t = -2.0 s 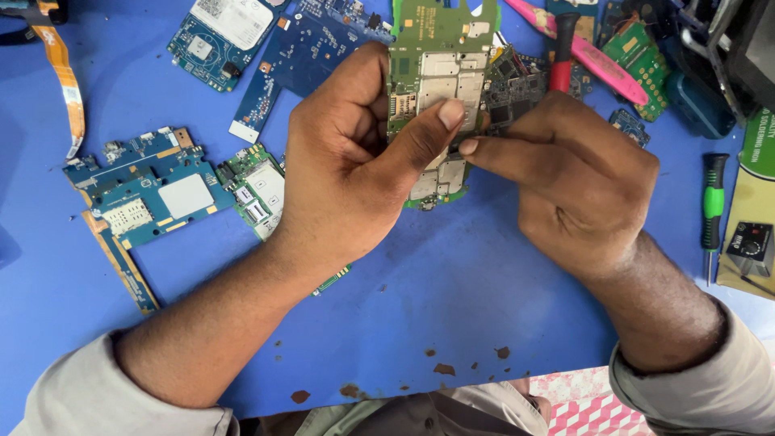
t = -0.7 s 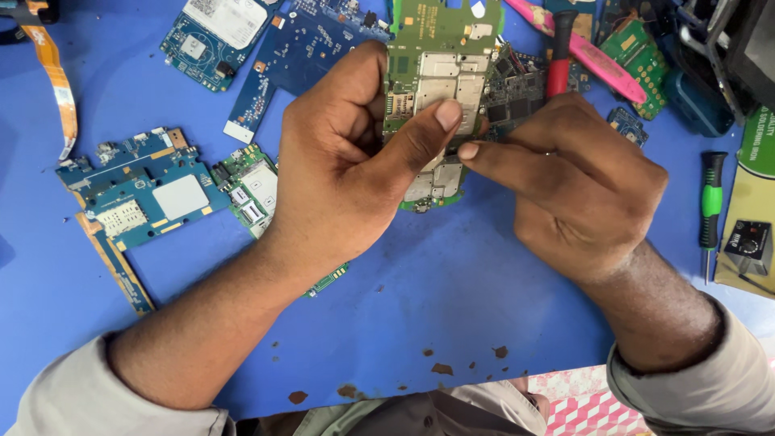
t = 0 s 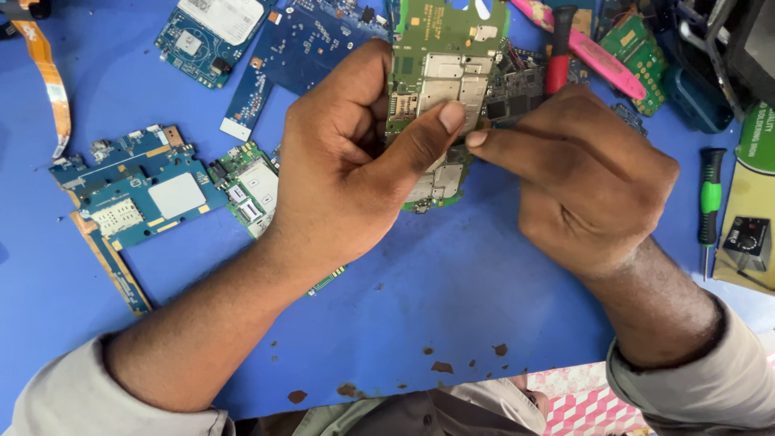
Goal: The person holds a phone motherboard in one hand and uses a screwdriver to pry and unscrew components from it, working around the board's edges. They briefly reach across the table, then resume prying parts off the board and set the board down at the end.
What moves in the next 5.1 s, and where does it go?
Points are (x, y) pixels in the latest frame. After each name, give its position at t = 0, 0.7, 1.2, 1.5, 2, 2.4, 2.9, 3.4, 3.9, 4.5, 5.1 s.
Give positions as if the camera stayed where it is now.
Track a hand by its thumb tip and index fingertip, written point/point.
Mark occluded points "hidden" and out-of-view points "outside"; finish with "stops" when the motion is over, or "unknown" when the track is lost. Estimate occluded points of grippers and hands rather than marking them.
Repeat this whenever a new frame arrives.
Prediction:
left hand: (449, 116)/(435, 119) (451, 114)/(444, 107) (455, 110)/(444, 105) (452, 109)/(439, 106) (461, 109)/(449, 106) (456, 110)/(443, 109) (450, 114)/(432, 118) (453, 114)/(434, 121) (458, 109)/(443, 107) (454, 108)/(435, 112) (455, 112)/(435, 119)
right hand: (519, 133)/(486, 139) (526, 138)/(496, 143) (523, 144)/(484, 144) (517, 146)/(481, 152) (529, 140)/(497, 145) (523, 140)/(488, 148) (523, 145)/(486, 149) (527, 142)/(490, 145) (532, 143)/(492, 146) (522, 147)/(481, 151) (518, 140)/(487, 150)

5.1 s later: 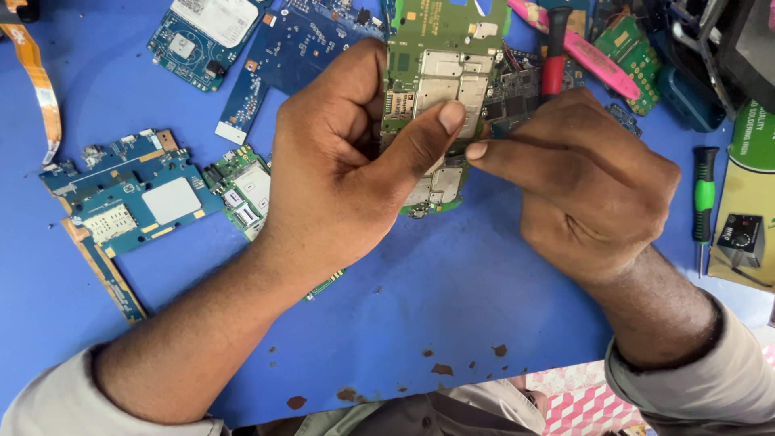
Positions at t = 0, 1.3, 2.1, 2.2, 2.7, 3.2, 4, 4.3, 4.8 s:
green phone motherboard with silver shields: (437, 97) (449, 98) (466, 146) (464, 148) (428, 114) (442, 127) (449, 140) (444, 140) (442, 137)
thin metal pry blade: (459, 157) (478, 168) (551, 105) (546, 94) (530, 81) (502, 110) (515, 123) (505, 131) (509, 113)
left hand: (454, 110)/(435, 117) (453, 125)/(436, 113) (477, 166)/(488, 109) (474, 165)/(484, 108) (450, 116)/(454, 73) (456, 132)/(467, 93) (464, 148)/(473, 101) (462, 147)/(471, 101) (456, 143)/(468, 93)
right hand: (517, 137)/(487, 147) (537, 146)/(504, 148) (601, 94)/(602, 89) (588, 96)/(592, 85) (550, 102)/(560, 69) (514, 110)/(530, 102) (523, 133)/(540, 125) (509, 143)/(530, 128) (512, 131)/(541, 119)

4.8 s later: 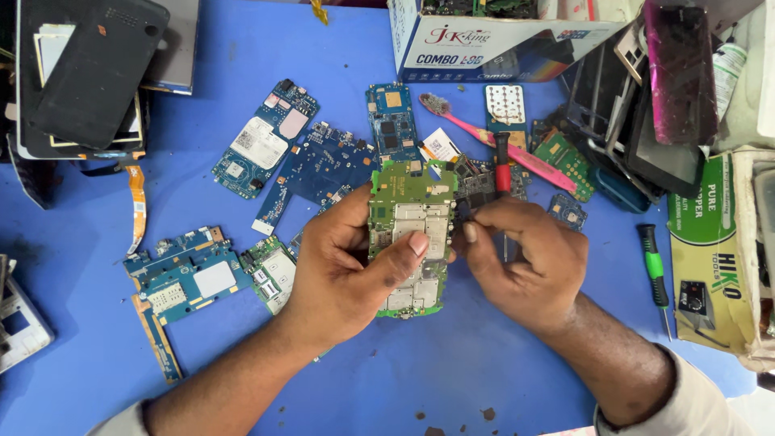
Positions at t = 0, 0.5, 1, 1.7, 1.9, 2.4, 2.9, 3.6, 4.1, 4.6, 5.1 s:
green phone motherboard with silver shields: (411, 235) (413, 234) (423, 224) (424, 222) (423, 221) (418, 221) (417, 214) (413, 209) (413, 209) (420, 220) (426, 225)
thin metal pry blade: (464, 213) (472, 225) (480, 205) (483, 196) (481, 196) (475, 201) (476, 200) (459, 215) (435, 231) (433, 239) (446, 229)
left hand: (420, 240)/(428, 204) (427, 242)/(431, 206) (429, 236)/(436, 203) (332, 192)/(438, 195) (335, 193)/(435, 197) (331, 196)/(433, 190) (331, 197)/(428, 177) (341, 197)/(428, 179) (360, 209)/(425, 192) (402, 205)/(393, 244) (417, 223)/(431, 216)
right hand: (469, 226)/(487, 218) (475, 222)/(489, 217) (487, 215)/(499, 206) (491, 208)/(502, 198) (492, 208)/(502, 202) (488, 210)/(495, 205) (489, 210)/(496, 205) (480, 218)/(488, 208) (455, 226)/(458, 223) (455, 224)/(455, 225) (469, 219)/(475, 221)

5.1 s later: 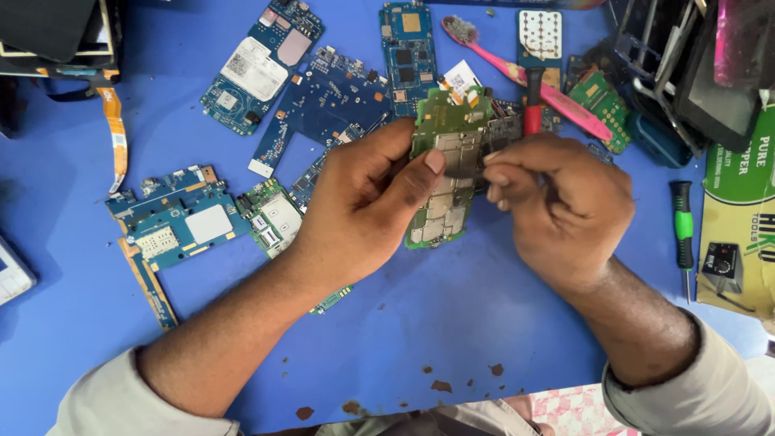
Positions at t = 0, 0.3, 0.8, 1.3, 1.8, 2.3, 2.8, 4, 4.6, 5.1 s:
green phone motherboard with silver shields: (448, 165) (432, 137) (404, 106) (354, 132) (341, 130) (343, 135) (351, 139) (398, 147) (391, 130) (408, 145)
red and black screwdriver: (532, 128) (532, 128) (532, 128) (532, 128) (532, 128) (532, 128) (530, 136) (620, 114) (590, 154) (544, 152)
thin metal pry blade: (467, 172) (482, 152) (501, 133) (510, 119) (493, 142) (507, 147) (511, 139) stops
left hand: (438, 161)/(454, 154) (415, 136)/(435, 120) (372, 92)/(393, 77) (298, 59)/(404, 78) (349, 80)/(383, 82) (354, 98)/(378, 82) (334, 82)/(390, 83) (362, 106)/(458, 82) (345, 73)/(440, 75) (374, 98)/(453, 98)
right hand: (496, 161)/(502, 164) (510, 150)/(518, 148) (540, 139)/(541, 133) (561, 108)/(563, 108) (546, 121)/(521, 115) (553, 124)/(511, 111) (553, 96)/(557, 83) (620, 118)/(713, 73) (566, 155)/(598, 125) (506, 158)/(509, 136)

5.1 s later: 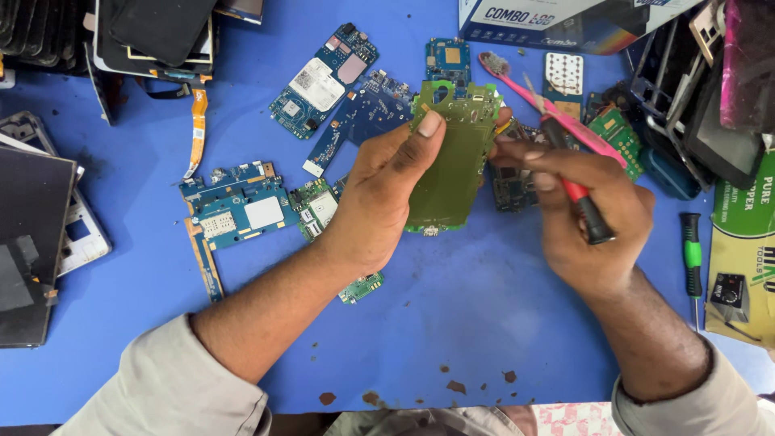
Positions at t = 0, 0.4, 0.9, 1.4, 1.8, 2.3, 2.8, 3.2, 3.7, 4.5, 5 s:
green phone motherboard with silver shields: (451, 157) (449, 158) (464, 164) (497, 197) (531, 209) (509, 236) (497, 239) (497, 240) (496, 241) (493, 240) (496, 225)
red and black screwdriver: (567, 172) (529, 195) (558, 192) (598, 210) (640, 195) (590, 185) (573, 183) stops
left hand: (430, 115)/(490, 122) (437, 122)/(483, 131) (442, 128)/(475, 137) (470, 156)/(474, 210) (492, 192)/(453, 207) (510, 224)/(519, 181) (501, 223)/(501, 196) (503, 219)/(506, 194) (507, 215)/(512, 188) (506, 217)/(509, 190) (491, 211)/(491, 176)
right hand: (533, 176)/(537, 157) (469, 255)/(512, 186) (484, 234)/(533, 181) (528, 233)/(547, 215) (558, 224)/(585, 202) (520, 228)/(556, 184) (518, 221)/(544, 186) (514, 218)/(541, 185) (509, 216)/(540, 185) (510, 213)/(543, 184) (506, 218)/(539, 169)

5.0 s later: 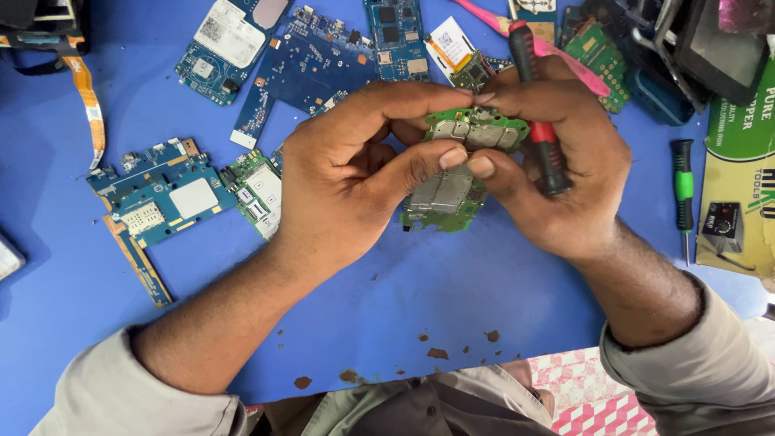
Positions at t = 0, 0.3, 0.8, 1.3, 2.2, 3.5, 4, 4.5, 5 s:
green phone motherboard with silver shields: (458, 172) (454, 170) (454, 169) (458, 147) (411, 124) hidden hidden hidden hidden
red and black screwdriver: (534, 102) (528, 97) (535, 92) (561, 90) (522, 174) (447, 209) (482, 179) (513, 153) (565, 159)
left hand: (450, 156)/(446, 113) (455, 158)/(450, 108) (485, 218)/(452, 123) (419, 158)/(471, 78) (448, 134)/(473, 87) (359, 198)/(363, 182) unknown
right hand: (470, 162)/(503, 98) (474, 154)/(499, 100) (489, 161)/(504, 155) (515, 128)/(523, 89) (477, 179)/(449, 198) (417, 244)/(404, 254) unknown

